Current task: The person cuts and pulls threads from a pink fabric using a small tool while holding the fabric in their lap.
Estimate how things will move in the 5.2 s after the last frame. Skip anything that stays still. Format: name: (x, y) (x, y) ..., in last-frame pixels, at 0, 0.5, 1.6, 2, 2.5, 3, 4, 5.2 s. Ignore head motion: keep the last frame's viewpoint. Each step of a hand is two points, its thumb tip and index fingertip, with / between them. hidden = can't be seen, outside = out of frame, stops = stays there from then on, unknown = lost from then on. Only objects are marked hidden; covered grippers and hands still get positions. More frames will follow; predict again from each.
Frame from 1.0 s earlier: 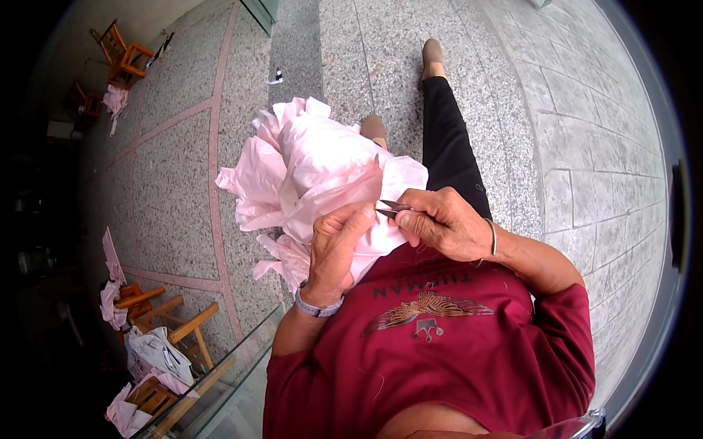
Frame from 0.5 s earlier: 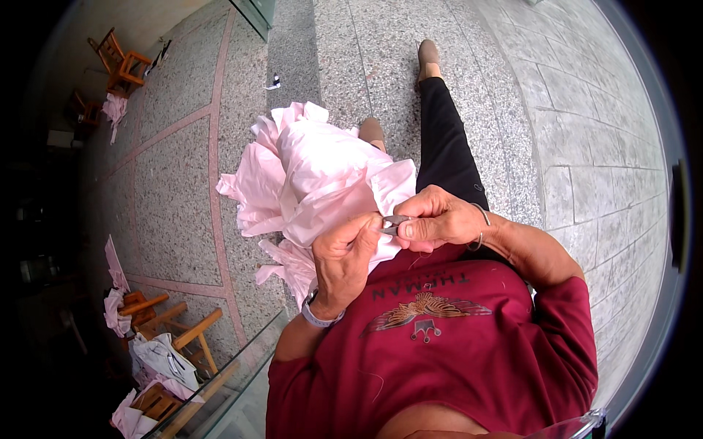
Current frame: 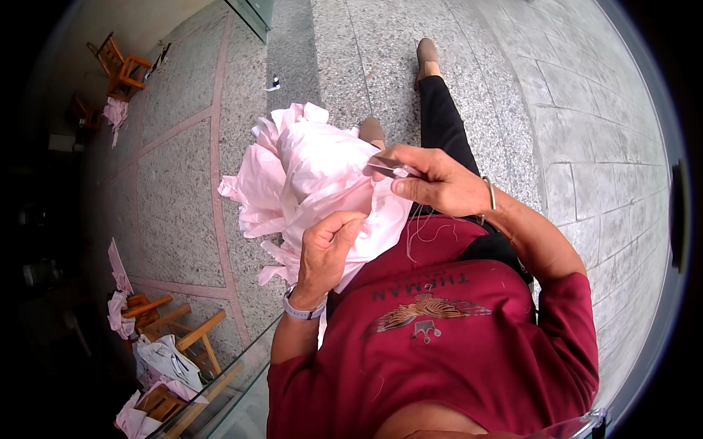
small metal thread snips: (390, 168) (380, 191) (388, 210) (387, 207) (387, 226) (411, 183) (392, 189) (379, 181)
left hand: (358, 222)/(364, 219) (353, 217)/(362, 214) (351, 211)/(365, 211) (367, 220)/(377, 221) (377, 230)/(376, 227) (374, 224)/(376, 224) (369, 212)/(365, 209) (350, 220)/(351, 215)
right hand: (389, 188)/(378, 182) (385, 206)/(376, 194) (396, 218)/(392, 223) (391, 210)/(396, 232) (392, 226)/(407, 242) (409, 199)/(412, 199) (396, 211)/(397, 205) (372, 200)/(375, 194)

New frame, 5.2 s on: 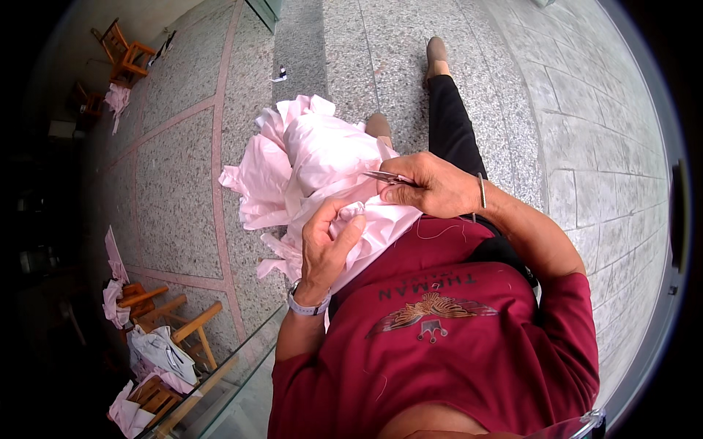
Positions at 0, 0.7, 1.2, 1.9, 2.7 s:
small metal thread snips: (391, 179) (397, 177) (399, 172) (391, 208) (390, 206)
left hand: (358, 218)/(359, 212) (375, 216)/(376, 206) (358, 204)/(372, 201) (358, 206)/(377, 207) (356, 205)/(374, 201)
right hand: (383, 198)/(385, 193) (390, 195)/(396, 192) (403, 185)/(400, 184) (400, 216)/(394, 217) (398, 213)/(395, 218)

